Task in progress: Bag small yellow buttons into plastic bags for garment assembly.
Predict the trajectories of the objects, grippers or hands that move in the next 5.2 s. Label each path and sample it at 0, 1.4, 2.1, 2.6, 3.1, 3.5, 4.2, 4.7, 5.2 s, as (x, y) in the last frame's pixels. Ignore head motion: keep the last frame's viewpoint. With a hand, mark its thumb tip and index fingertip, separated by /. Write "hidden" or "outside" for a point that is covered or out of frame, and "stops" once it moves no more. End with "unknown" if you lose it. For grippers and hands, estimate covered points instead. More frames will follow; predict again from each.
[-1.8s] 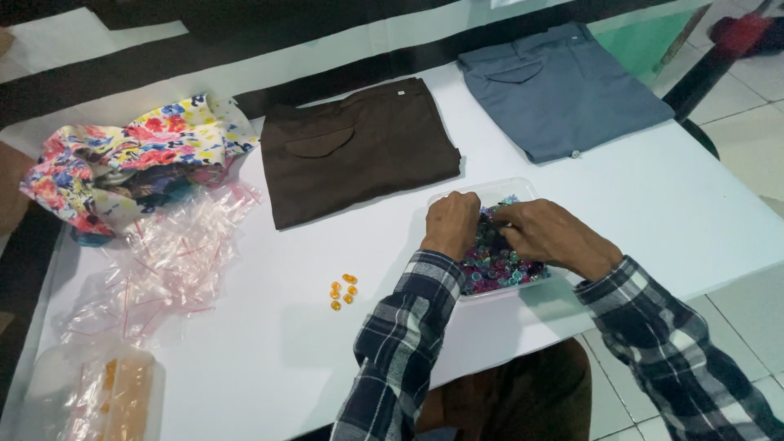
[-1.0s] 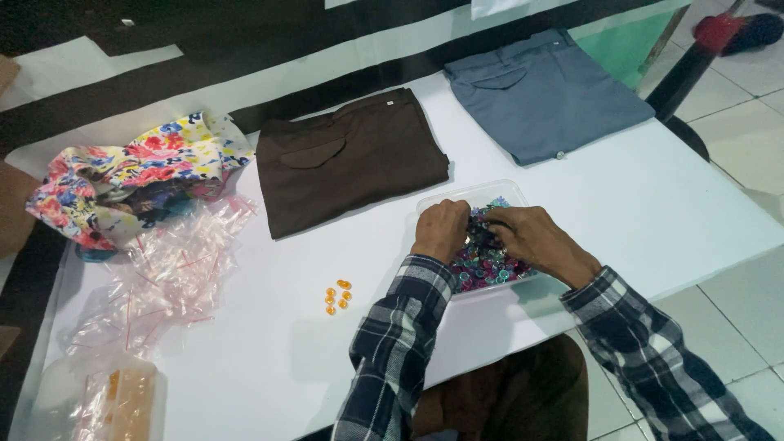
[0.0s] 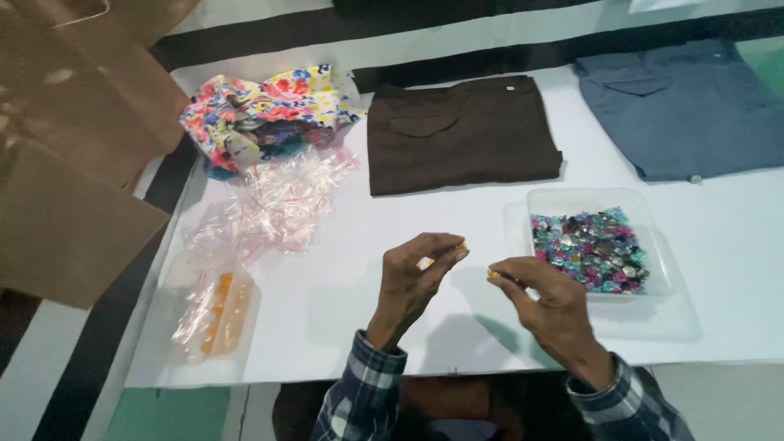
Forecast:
small clear zip bag: hidden hidden hidden (306, 207) (324, 203) (335, 213) (376, 209) (389, 220) (403, 231)
yellow button: (462, 246) (408, 278) hidden hidden hidden hidden (404, 279) hidden hidden
yellow button: (492, 274) (420, 274) hidden hidden hidden hidden (415, 278) hidden hidden
left hand: (464, 254)/(462, 243) (411, 286)/(409, 278) (316, 222)/(303, 202) (300, 220)/(302, 211) (311, 205)/(308, 204) (310, 198)/(320, 202) (354, 222)/(349, 215) (409, 231)/(400, 231) (411, 238)/(404, 229)
right hand: (493, 284)/(495, 269) (432, 283)/(435, 265) (319, 233)/(304, 208) (319, 212)/(313, 208) (334, 199)/(334, 197) (346, 199)/(351, 193) (390, 223)/(393, 217) (407, 243)/(395, 234) (416, 243)/(406, 224)

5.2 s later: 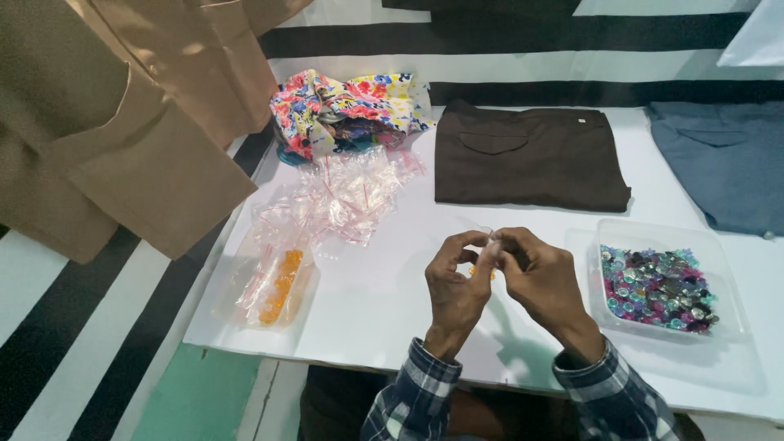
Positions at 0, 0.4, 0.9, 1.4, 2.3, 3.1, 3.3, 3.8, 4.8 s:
small clear zip bag: (490, 240) (490, 239) (494, 231) (499, 235) (530, 246) (501, 247) (505, 240) (510, 227) (488, 241)
left hand: (498, 247)/(493, 238) (486, 250)/(487, 245) (492, 245)/(493, 243) (490, 243)/(490, 242) (509, 254)/(506, 239) (483, 251)/(488, 244) (488, 245)/(488, 243) (499, 249)/(493, 252) (474, 232)/(489, 220)
right hand: (500, 254)/(492, 234) (502, 250)/(498, 245) (504, 242)/(501, 243) (501, 249)/(498, 249) (538, 270)/(525, 265) (525, 267)/(514, 260) (515, 270)/(505, 263) (536, 280)/(526, 279) (498, 256)/(492, 251)

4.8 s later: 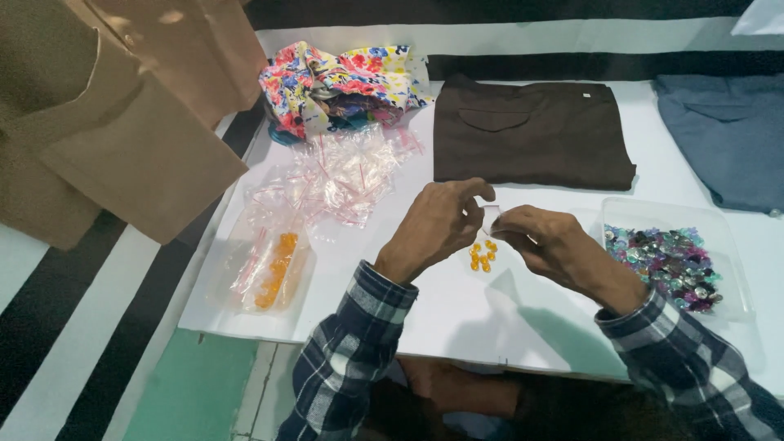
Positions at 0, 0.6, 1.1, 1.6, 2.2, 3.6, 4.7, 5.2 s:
small clear zip bag: (489, 220) (484, 246) (453, 237) (458, 239) (469, 238) (460, 238) (467, 243) (447, 236)
yellow button: (491, 245) (491, 245) (491, 245) (490, 251) (499, 223) hidden hidden hidden
left hand: (475, 211)/(490, 199) (476, 236)/(483, 235) (444, 230)/(446, 233) (452, 234)/(456, 228) (463, 232)/(470, 225) (453, 234)/(459, 230) (463, 237)/(471, 231) (437, 230)/(445, 224)
right hand: (499, 236)/(493, 231) (501, 246)/(486, 240) (512, 251)/(505, 230) (500, 264)/(487, 254) (498, 233)/(491, 214) (489, 264)/(487, 255) (480, 225)/(476, 208) (482, 265)/(470, 243)

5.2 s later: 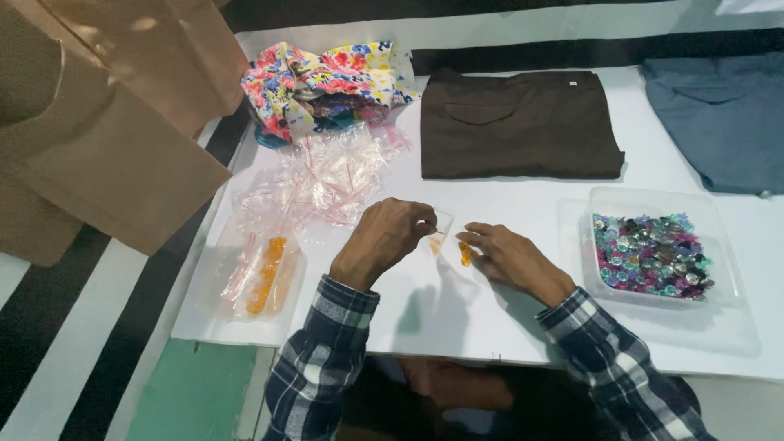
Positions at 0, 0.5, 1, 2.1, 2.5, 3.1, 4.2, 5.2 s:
small clear zip bag: (437, 233) (451, 234) (458, 239) (446, 233) (455, 239) (452, 239) (470, 239) (456, 246)
yellow button: (466, 262) (466, 262) (466, 262) (482, 251) (469, 214) hidden hidden hidden
yellow button: (482, 250) (488, 244) (463, 221) hidden hidden hidden hidden hidden
left hand: (427, 228)/(435, 221) (442, 230)/(450, 225) (451, 234)/(458, 229) (438, 227)/(444, 223) (450, 231)/(456, 227) (447, 228)/(455, 221) (458, 236)/(470, 195) (455, 232)/(461, 231)
right hand: (475, 261)/(463, 238) (489, 248)/(484, 239) (472, 218)/(461, 205) (486, 256)/(479, 242) (473, 221)/(462, 208) (467, 217)/(454, 208) (480, 225)/(477, 217) (465, 228)/(460, 232)

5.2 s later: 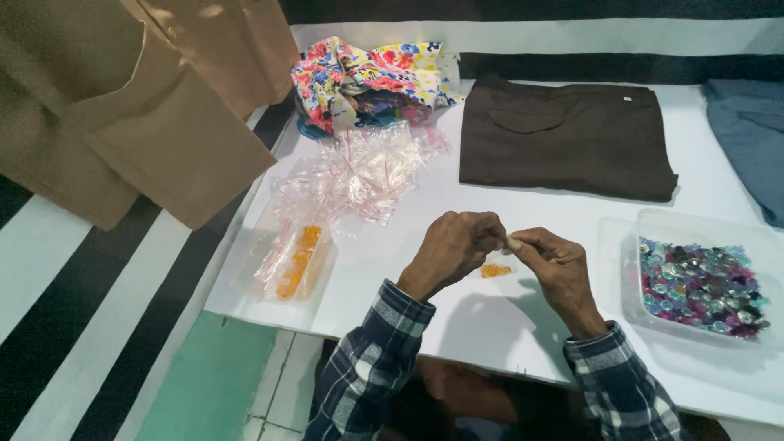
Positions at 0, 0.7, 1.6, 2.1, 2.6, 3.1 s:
small clear zip bag: (496, 257) (443, 246) (279, 215) (279, 229) (302, 235) (307, 232)
left hand: (496, 242)/(502, 242) (432, 232)/(435, 228) (258, 215)/(257, 209) (260, 218)/(257, 201) (304, 230)/(302, 225) (301, 223)/(300, 212)
right hand: (507, 239)/(501, 243) (454, 257)/(449, 254) (297, 219)/(303, 201) (293, 243)/(302, 239) (307, 246)/(310, 242) (324, 243)/(321, 225)

